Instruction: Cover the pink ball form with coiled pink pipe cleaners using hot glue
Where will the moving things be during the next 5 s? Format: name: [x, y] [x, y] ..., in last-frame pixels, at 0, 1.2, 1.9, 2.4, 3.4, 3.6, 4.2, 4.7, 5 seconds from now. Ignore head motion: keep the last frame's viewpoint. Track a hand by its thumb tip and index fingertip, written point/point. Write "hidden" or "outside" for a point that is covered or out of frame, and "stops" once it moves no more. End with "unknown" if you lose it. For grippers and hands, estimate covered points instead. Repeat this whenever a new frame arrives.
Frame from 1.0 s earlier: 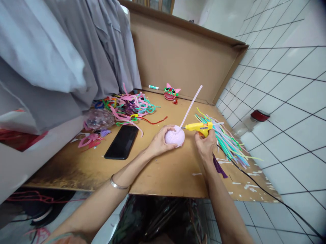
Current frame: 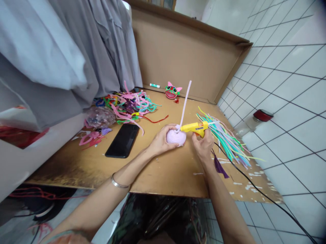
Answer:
yellow hot glue gun: [197, 128] hidden [207, 139] stops
left hand: [179, 145]/[177, 131] [178, 145]/[176, 131] [179, 145]/[177, 131] [179, 146]/[177, 131] [177, 138]/[177, 133] [177, 138]/[177, 133] [177, 139]/[176, 129] [176, 137]/[178, 129] [174, 131]/[176, 130]

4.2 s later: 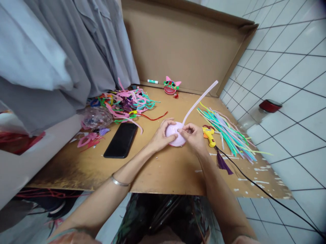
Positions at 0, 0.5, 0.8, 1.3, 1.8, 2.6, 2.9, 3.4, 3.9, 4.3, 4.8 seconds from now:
left hand: [177, 136]/[175, 125] [175, 135]/[177, 125] [173, 129]/[175, 126] [175, 131]/[175, 126] [176, 133]/[177, 126] [175, 131]/[176, 126] [176, 131]/[176, 125] [176, 132]/[177, 126] [177, 132]/[178, 126] [175, 131]/[176, 126] [174, 130]/[172, 127]
right hand: [176, 129]/[182, 132] [178, 128]/[182, 132] [177, 130]/[180, 134] [178, 129]/[181, 134] [179, 129]/[181, 132] [180, 128]/[181, 131] [179, 130]/[179, 131] [179, 133]/[178, 131] [179, 132]/[176, 126] [177, 131]/[173, 124] [178, 130]/[178, 130]

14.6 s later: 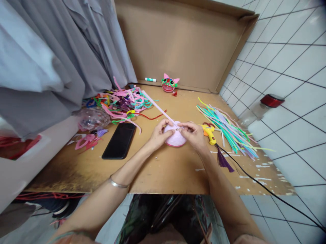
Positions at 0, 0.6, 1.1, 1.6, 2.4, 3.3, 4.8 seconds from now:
left hand: [175, 132]/[171, 127] [174, 129]/[169, 128] [177, 130]/[171, 127] [178, 131]/[173, 126] [179, 132]/[176, 127] [179, 134]/[176, 126] [176, 129]/[180, 124]

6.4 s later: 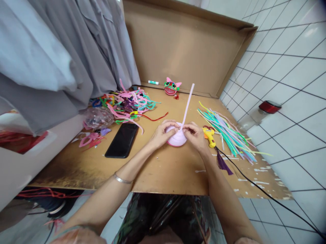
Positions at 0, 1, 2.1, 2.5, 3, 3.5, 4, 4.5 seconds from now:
yellow hot glue gun: [209, 135] [201, 130] [210, 135] stops
left hand: [177, 130]/[179, 128] [179, 140]/[175, 125] [181, 139]/[176, 126] [182, 140]/[178, 126] [181, 142]/[177, 124] [178, 143]/[179, 125] [181, 144]/[178, 126] [176, 145]/[181, 127]
right hand: [184, 131]/[180, 131] [208, 126]/[211, 126] [183, 131]/[178, 128] stops

